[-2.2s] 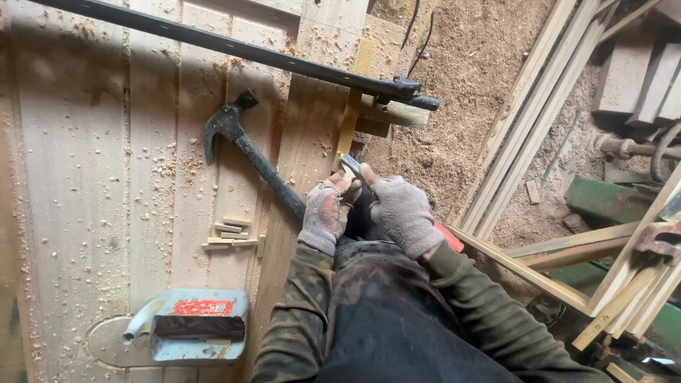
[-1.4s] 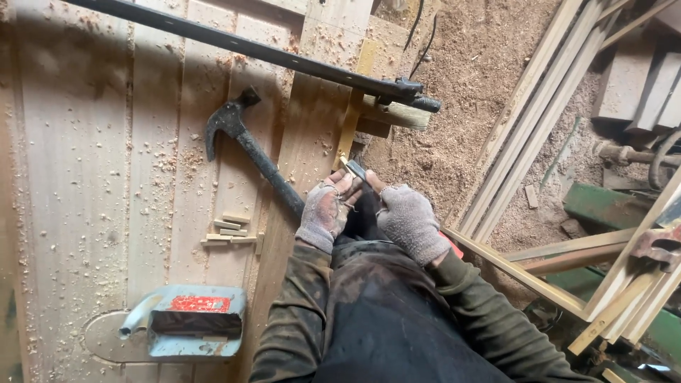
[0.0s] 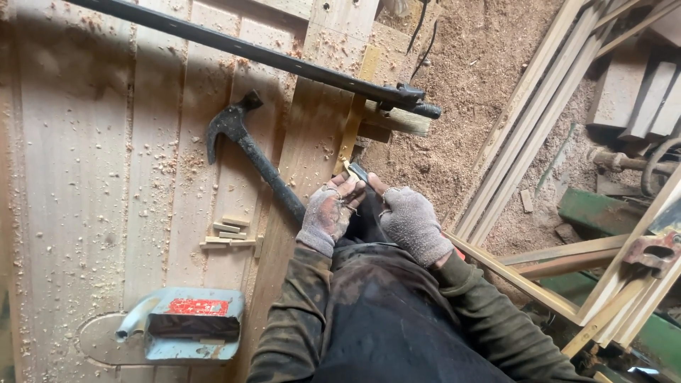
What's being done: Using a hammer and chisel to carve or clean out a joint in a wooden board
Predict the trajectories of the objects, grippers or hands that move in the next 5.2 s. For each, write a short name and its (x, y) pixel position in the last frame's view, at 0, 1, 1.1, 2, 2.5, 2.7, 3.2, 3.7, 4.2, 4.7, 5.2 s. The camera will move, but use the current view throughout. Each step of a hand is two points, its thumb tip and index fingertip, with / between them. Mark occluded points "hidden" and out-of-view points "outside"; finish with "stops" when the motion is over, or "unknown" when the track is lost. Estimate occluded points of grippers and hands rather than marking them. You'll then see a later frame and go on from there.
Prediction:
black claw hammer: (255, 156) (255, 156) (255, 156) (255, 156) (255, 156) (255, 156) (255, 156) (255, 157) (249, 112) outside outside
chisel with red and black handle: (404, 210) (406, 211) (403, 207) (406, 210) (411, 213) (407, 209) (307, 205) (239, 204) stops
small wooden peg: (350, 172) (349, 169) (349, 172) (348, 170) (347, 169) (347, 169) (277, 201) (158, 257) outside outside outside
left hand: (354, 177)/(353, 172) (351, 175)/(351, 171) (351, 174)/(349, 170) (352, 175)/(351, 169) (350, 174)/(349, 170) (353, 174)/(350, 170) (297, 277)/(299, 268) (154, 258)/(163, 251) outside outside outside
right hand: (390, 205)/(370, 178) (388, 207)/(369, 175) (386, 203)/(367, 171) (384, 196)/(368, 176) (391, 214)/(370, 178) (384, 212)/(367, 175) (303, 212)/(255, 173) (254, 203)/(254, 145) (269, 138)/(246, 114) outside/(260, 0) outside

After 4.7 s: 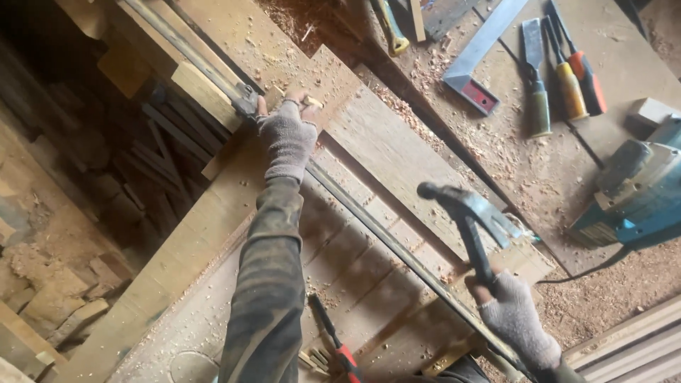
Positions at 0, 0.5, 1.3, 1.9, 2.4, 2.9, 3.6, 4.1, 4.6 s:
black claw hammer: (477, 250) (424, 164) (382, 137) (386, 130) (457, 80) (465, 57) (381, 124) (377, 125) (385, 115)
left hand: (308, 107)/(309, 93) (317, 103)/(311, 98) (318, 103)/(313, 96) (321, 107)/(317, 100) (294, 150)/(252, 140) (291, 149)/(279, 144) (304, 147)/(280, 143) stops
right hand: (473, 283)/(457, 280) (426, 194)/(428, 160) (391, 171)/(370, 130) (390, 172)/(372, 133) (402, 172)/(391, 133) (389, 183)/(391, 127) (399, 180)/(376, 137) (389, 180)/(378, 151) (379, 170)/(355, 129)

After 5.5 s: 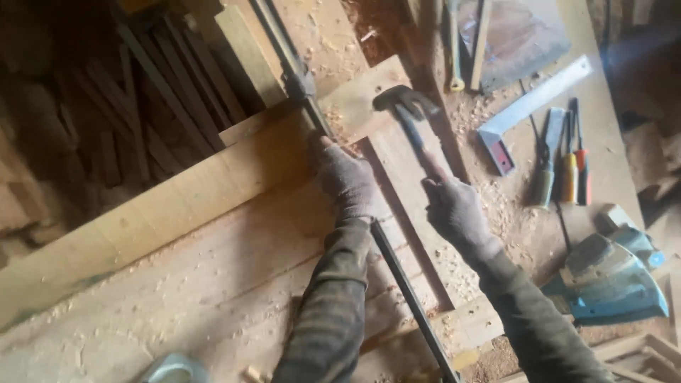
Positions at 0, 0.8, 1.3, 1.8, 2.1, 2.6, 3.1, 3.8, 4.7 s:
black claw hammer: (419, 143) (444, 218) (448, 264) stops
chisel with red and black handle: (300, 344) (300, 344) (300, 344) (300, 344) (309, 352) outside outside outside outside
left hand: (346, 134)/(324, 121) (356, 142)/(321, 123) (184, 346)/(184, 336) (252, 378)/(255, 372) (257, 379)/(259, 374) outside outside outside outside
right hand: (430, 181)/(431, 143) (443, 258)/(453, 219) (445, 337)/(452, 319) outside/(312, 363) outside/(311, 353) outside outside outside outside

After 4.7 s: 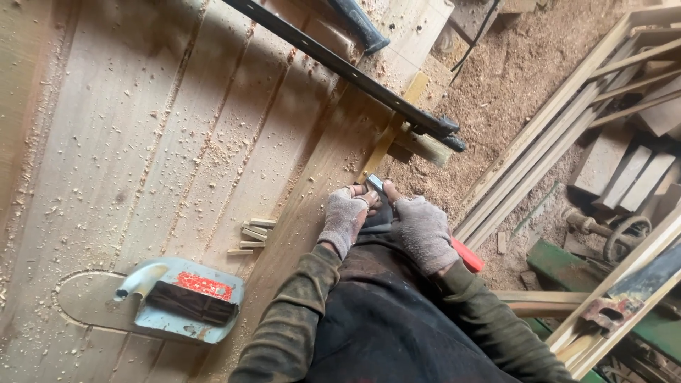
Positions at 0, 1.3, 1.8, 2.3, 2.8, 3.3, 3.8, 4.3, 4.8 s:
chisel with red and black handle: (424, 222) (425, 221) (424, 224) (424, 225) (421, 221) (424, 239) (422, 231) (423, 230) (429, 236)
right hand: (398, 212)/(384, 183) (398, 210)/(386, 176) (399, 211)/(389, 187) (398, 217)/(385, 182) (397, 211)/(385, 179) (403, 227)/(391, 201) (398, 218)/(385, 187) (397, 215)/(384, 188) (402, 219)/(391, 195)

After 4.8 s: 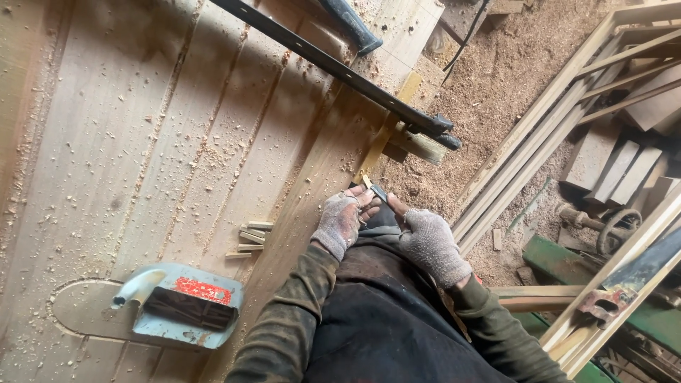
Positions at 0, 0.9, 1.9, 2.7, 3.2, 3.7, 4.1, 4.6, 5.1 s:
black claw hammer: (348, 19) (348, 19) (348, 19) (348, 19) (348, 19) outside outside outside outside
chisel with red and black handle: (425, 234) (419, 226) (418, 225) (414, 220) (280, 151) (240, 131) stops
small wooden peg: (367, 183) (368, 180) (366, 178) (369, 185) (183, 191) outside outside outside outside
left hand: (373, 191)/(372, 186) (374, 187)/(372, 182) (372, 186)/(372, 183) (372, 188)/(370, 184) (217, 191)/(213, 182) outside outside outside outside
right hand: (398, 219)/(387, 195) (400, 212)/(384, 188) (393, 212)/(376, 185) (393, 212)/(379, 178) (280, 165)/(239, 122) (310, 13)/outside outside outside outside

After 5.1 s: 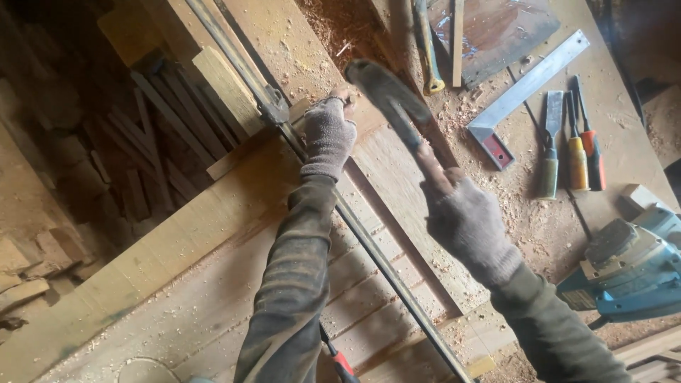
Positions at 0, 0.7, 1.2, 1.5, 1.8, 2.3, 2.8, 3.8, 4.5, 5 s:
black claw hammer: (418, 146) (407, 154) (428, 138) (448, 127) (396, 130) (389, 143) (388, 141) (412, 136) (455, 277) (398, 330)
left hand: (351, 107)/(349, 101) (351, 148)/(341, 129) (388, 176)/(343, 144) (384, 181)/(341, 147) (390, 175)/(345, 142) (391, 175)/(349, 142) (387, 177)/(345, 144) (390, 173)/(345, 144) (365, 199)/(349, 180) outside
right hand: (429, 193)/(421, 147) (419, 192)/(411, 152) (418, 203)/(426, 196) (456, 205)/(468, 184) (410, 192)/(411, 199) (417, 166)/(413, 143) (413, 176)/(409, 134) (407, 194)/(404, 157) (432, 315)/(450, 297) (398, 364)/(406, 354)

